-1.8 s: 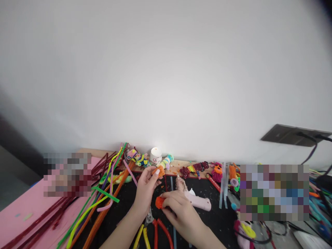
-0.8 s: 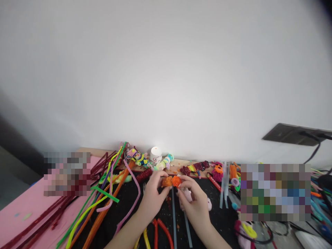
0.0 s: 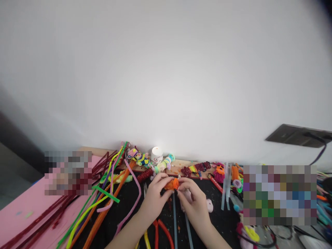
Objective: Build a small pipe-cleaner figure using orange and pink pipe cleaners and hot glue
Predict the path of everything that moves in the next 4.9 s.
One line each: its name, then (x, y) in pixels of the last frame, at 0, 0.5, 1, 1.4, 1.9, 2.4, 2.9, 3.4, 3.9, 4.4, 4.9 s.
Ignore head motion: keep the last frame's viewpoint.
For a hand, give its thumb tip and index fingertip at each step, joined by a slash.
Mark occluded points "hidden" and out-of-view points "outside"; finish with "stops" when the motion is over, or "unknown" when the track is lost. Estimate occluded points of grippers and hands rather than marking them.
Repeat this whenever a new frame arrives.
orange pipe-cleaner cylinder: (170, 185) (170, 185) (170, 185) (169, 184) (166, 189) (162, 184) (161, 183) (163, 186) (164, 185) (167, 188) (167, 188)
orange pipe-cleaner disc: (175, 184) (176, 183) (176, 185) (182, 181) (174, 184) (170, 181) (168, 182) (170, 185) hidden hidden hidden
pale pink hot glue gun: (189, 196) (189, 196) (189, 196) (189, 196) (189, 196) (189, 196) (186, 196) (191, 192) (197, 188) (197, 191) (196, 191)
left hand: (171, 189)/(176, 180) (171, 190)/(177, 178) (171, 190)/(177, 180) (169, 187)/(173, 180) (173, 188)/(170, 188) (166, 182)/(165, 182) (166, 182)/(165, 180) (167, 185)/(167, 185) (166, 184)/(169, 181) (168, 190)/(173, 180) (167, 191)/(174, 180)
right hand: (181, 190)/(179, 191) (181, 189)/(181, 185) (181, 189)/(176, 183) (185, 188)/(183, 178) (179, 193)/(176, 188) (184, 192)/(179, 179) (201, 205)/(190, 183) (196, 203)/(189, 193) (192, 197)/(190, 197) (190, 197)/(192, 202) (190, 197)/(191, 202)

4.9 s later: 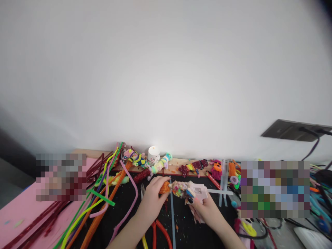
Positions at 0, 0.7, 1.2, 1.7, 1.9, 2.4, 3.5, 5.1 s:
left hand: (165, 190)/(171, 179) (165, 189)/(171, 180) (165, 188)/(170, 179) (164, 190)/(170, 179) (164, 188)/(169, 179) (165, 187)/(168, 179) (164, 187)/(168, 183) (163, 190)/(171, 187)

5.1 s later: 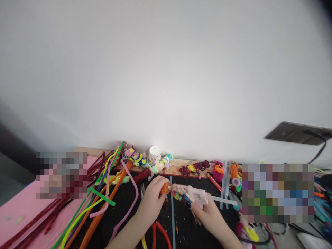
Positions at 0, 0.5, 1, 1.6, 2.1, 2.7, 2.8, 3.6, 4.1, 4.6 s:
orange pipe-cleaner cylinder: (165, 188) (165, 189) (164, 187) (163, 188) (165, 189) (156, 180) (158, 182) (170, 201) (166, 197) (163, 192)
orange pipe-cleaner disc: hidden hidden hidden hidden hidden (164, 189) (164, 189) (179, 199) (180, 195) (179, 193)
pale pink hot glue gun: (192, 195) (191, 198) (193, 194) (192, 194) (189, 193) (186, 192) (183, 193) (183, 186) stops
left hand: (163, 191)/(171, 188) (163, 191)/(170, 187) (162, 189)/(169, 188) (162, 190)/(169, 189) (162, 191)/(170, 189) (160, 179)/(161, 179) (162, 181)/(161, 183) (179, 204)/(174, 202) (177, 201)/(174, 197) (176, 194)/(172, 195)

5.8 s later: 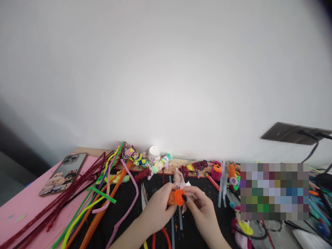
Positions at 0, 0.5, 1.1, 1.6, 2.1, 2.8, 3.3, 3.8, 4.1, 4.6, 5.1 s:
orange pipe-cleaner cylinder: (172, 199) (171, 199) (171, 201) (170, 203) (171, 197) (174, 200) (174, 202) (174, 203) stops
left hand: (174, 202)/(179, 197) (174, 203)/(178, 197) (175, 205)/(177, 202) (174, 206)/(172, 206) (172, 203)/(178, 196) (175, 205)/(176, 202) (178, 204)/(177, 199) (179, 206)/(177, 202) (178, 205)/(176, 204) (176, 205)/(175, 206) (178, 208)/(177, 204)
right hand: (184, 196)/(182, 191) (185, 198)/(179, 193) (181, 203)/(178, 195) (178, 204)/(177, 200) (181, 202)/(179, 189) (182, 203)/(179, 192) (181, 202)/(177, 192) (182, 202)/(174, 192) stops

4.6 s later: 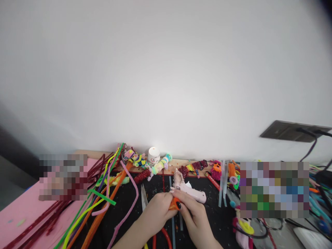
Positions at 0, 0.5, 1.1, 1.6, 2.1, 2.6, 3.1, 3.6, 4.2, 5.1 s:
orange pipe-cleaner cylinder: (173, 205) (174, 206) (174, 206) (170, 192) (163, 179) (162, 181) (163, 180) (165, 181) (166, 184) (167, 185)
orange pipe-cleaner disc: (177, 203) (178, 202) (178, 203) (175, 187) (167, 175) (163, 172) (162, 172) (165, 173) (166, 176) (167, 176)
pale pink hot glue gun: (184, 188) (184, 188) (184, 188) (184, 188) (184, 188) (183, 192) (187, 187) (192, 191) stops
left hand: (177, 206)/(176, 207) (178, 209)/(177, 205) (178, 208)/(176, 206) (176, 193)/(173, 179) (166, 179)/(166, 172) (161, 174)/(163, 170) (163, 176)/(162, 169) (164, 178)/(164, 169) (166, 180)/(167, 172) (167, 180)/(168, 174)
right hand: (180, 204)/(171, 192) (182, 204)/(173, 192) (178, 206)/(171, 192) (183, 203)/(184, 182) (187, 199)/(184, 181) (193, 198)/(187, 180) (192, 193)/(189, 179) (190, 194)/(186, 190) (188, 196)/(184, 196) (188, 196)/(188, 200)

